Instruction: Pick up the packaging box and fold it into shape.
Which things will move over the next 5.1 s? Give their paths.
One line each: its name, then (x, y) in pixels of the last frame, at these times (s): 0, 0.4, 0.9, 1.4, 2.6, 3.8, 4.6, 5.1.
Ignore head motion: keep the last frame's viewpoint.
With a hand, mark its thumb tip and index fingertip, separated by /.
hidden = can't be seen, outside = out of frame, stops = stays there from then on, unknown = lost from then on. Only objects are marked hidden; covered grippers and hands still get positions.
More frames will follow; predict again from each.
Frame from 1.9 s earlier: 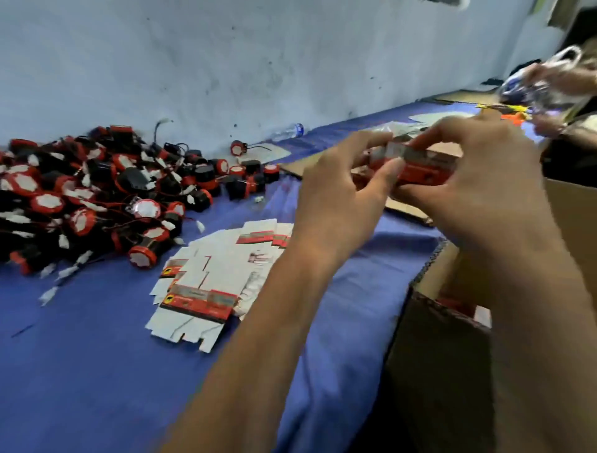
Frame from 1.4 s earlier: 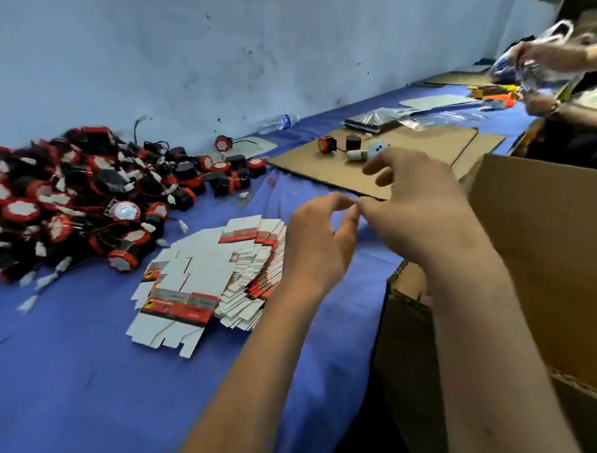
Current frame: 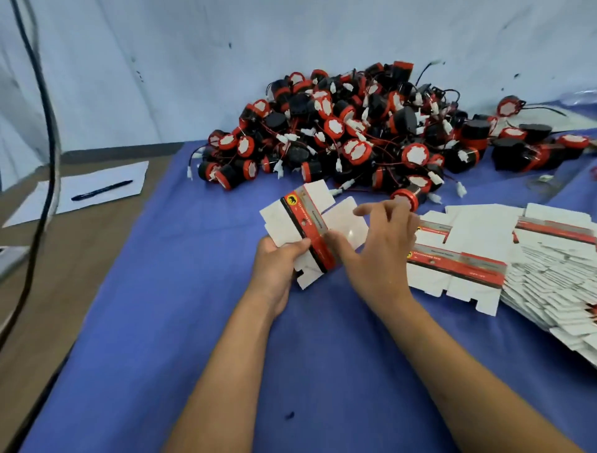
red and white packaging box: (311, 231) (324, 226) (319, 247) (323, 241) (303, 228) (304, 232) (305, 237) (313, 243)
left hand: (308, 245)/(311, 230) (316, 255)/(334, 237) (317, 257)/(330, 237) (331, 252)/(346, 235) (289, 220)/(297, 203) (282, 202)/(290, 213) (263, 204)/(279, 180) (278, 210)/(295, 199)
right hand: (330, 228)/(356, 213) (316, 233)/(339, 230) (327, 225)/(337, 242) (343, 214)/(329, 228) (288, 259)/(309, 242) (302, 248)/(299, 244) (306, 230)/(307, 228) (313, 244)/(304, 221)

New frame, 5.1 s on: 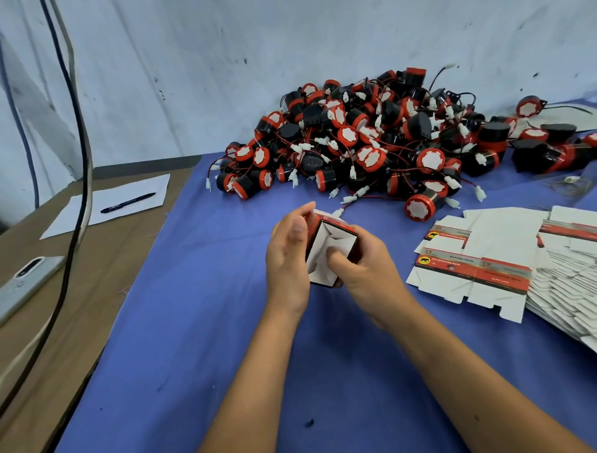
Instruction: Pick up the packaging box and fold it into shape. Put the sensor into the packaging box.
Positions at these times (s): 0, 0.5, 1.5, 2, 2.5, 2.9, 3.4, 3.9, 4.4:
red and white packaging box: (329, 249) (333, 238) (304, 248) (326, 271) (323, 266) (324, 262) (319, 252) (334, 256) (333, 253)
round red and black sensor: (422, 205) (422, 205) (356, 257) (273, 231) (310, 241) (315, 234) (316, 249) (330, 249) hidden
red and white packaging box: (473, 270) (473, 270) (486, 264) (469, 304) (461, 310) stops
left hand: (295, 217)/(311, 207) (332, 226)/(326, 215) (285, 247)/(287, 245) (300, 240)/(307, 231) (296, 246)/(312, 237) (299, 245)/(317, 234) (307, 248)/(318, 240) (316, 249)/(319, 233) (333, 245)/(326, 241)
right hand: (329, 251)/(320, 229) (343, 267)/(332, 254) (347, 279)/(346, 247) (269, 213)/(272, 222) (332, 231)/(334, 242) (300, 239)/(315, 230) (335, 255)/(326, 255) (360, 237)/(354, 231) (348, 233)/(348, 232)

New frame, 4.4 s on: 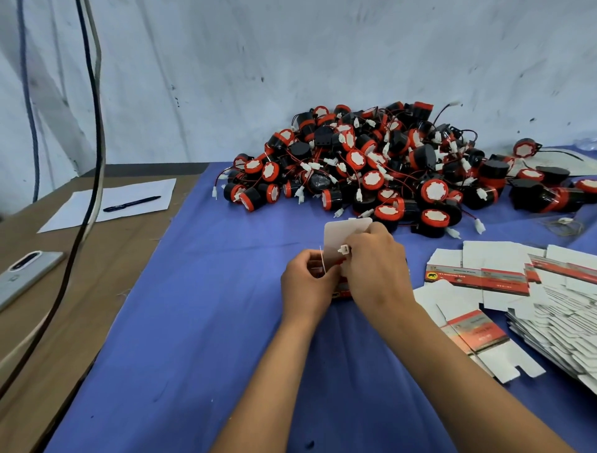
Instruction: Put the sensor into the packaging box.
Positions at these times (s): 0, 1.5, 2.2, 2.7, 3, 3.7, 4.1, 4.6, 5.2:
red and white packaging box: (339, 273) (333, 263) (349, 273) (344, 282) (345, 287) (344, 284) (340, 284) (339, 278) (334, 272)
left hand: (339, 265)/(332, 261) (340, 284)/(336, 269) (335, 289)/(338, 256) (332, 269)/(336, 256) (318, 287)/(338, 270) (340, 304)/(342, 267) (338, 304)/(336, 258) (340, 288)/(336, 267) (327, 291)/(332, 274)
right hand: (355, 254)/(355, 254) (326, 266)/(328, 277) (388, 230)/(390, 237) (354, 261)/(351, 250) (374, 280)/(342, 272) (344, 300)/(340, 277) (349, 267)/(336, 259) (346, 281)/(344, 278) (348, 291)/(338, 281)

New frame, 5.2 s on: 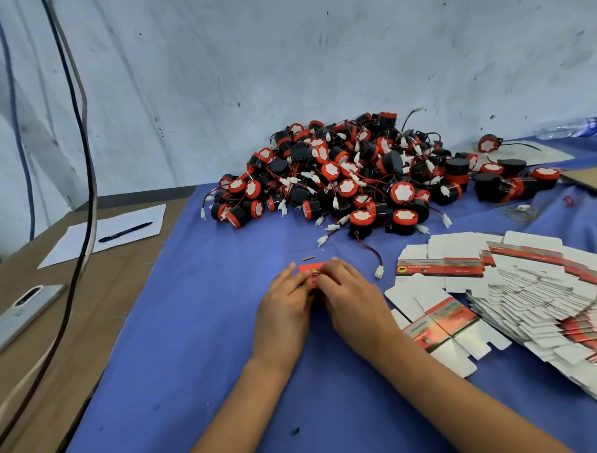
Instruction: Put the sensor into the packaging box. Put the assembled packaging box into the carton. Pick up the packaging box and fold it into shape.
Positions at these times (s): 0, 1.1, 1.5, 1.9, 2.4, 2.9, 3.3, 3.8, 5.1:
red and white packaging box: (440, 327) (440, 327) (440, 327) (440, 327) (416, 351) (351, 303) (311, 282) (330, 279) (303, 266)

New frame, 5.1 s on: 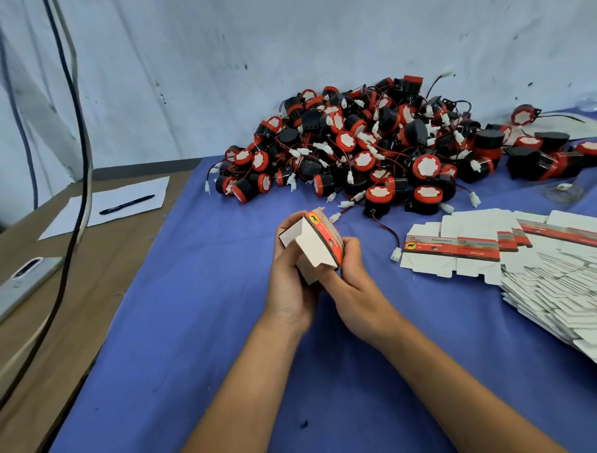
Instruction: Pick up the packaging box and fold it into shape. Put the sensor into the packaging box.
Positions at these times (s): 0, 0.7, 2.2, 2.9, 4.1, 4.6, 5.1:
red and white packaging box: (315, 245) (329, 261) (307, 229) (326, 252) (329, 251) (321, 252) (321, 252)
round red and black sensor: (379, 199) (379, 199) (379, 199) (367, 205) (325, 252) hidden hidden
left hand: (313, 235)/(314, 220) (307, 216)/(341, 211) (327, 234)/(303, 239) (313, 251)/(309, 239) (312, 249)/(311, 228) (330, 245)/(316, 250) (331, 249)/(319, 251)
right hand: (311, 257)/(316, 253) (320, 259)/(329, 248) (351, 255)/(328, 243) (347, 207)/(370, 192) (373, 251)/(380, 235) (327, 238)/(324, 233) (329, 229)/(325, 237)

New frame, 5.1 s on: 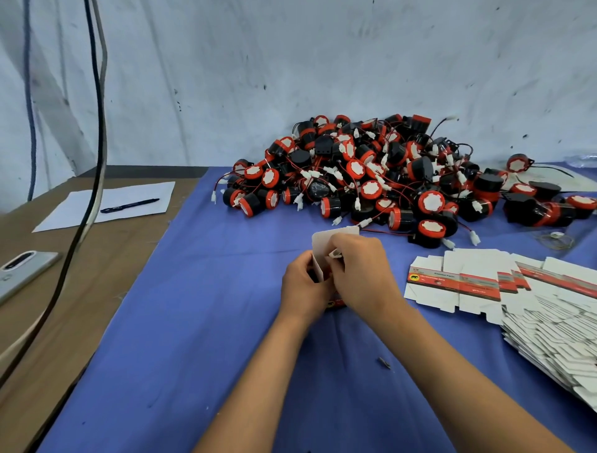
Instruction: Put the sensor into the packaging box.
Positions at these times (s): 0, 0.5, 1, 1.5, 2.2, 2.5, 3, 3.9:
red and white packaging box: (328, 276) (330, 276) (334, 279) (334, 282) (340, 281) (348, 285) (342, 294) (338, 290)
left hand: (340, 273)/(327, 274) (333, 278)/(332, 275) (346, 292)/(340, 275) (342, 303)/(332, 276) (339, 303)/(333, 269) (339, 301)/(334, 267) (328, 288)/(335, 274) (335, 307)/(332, 280)
right hand: (340, 254)/(336, 261) (332, 261)/(327, 265) (325, 274)/(323, 280) (333, 277)/(320, 285) (335, 280)/(336, 295) (363, 264)/(357, 264) (365, 283)/(342, 276) (338, 303)/(332, 274)

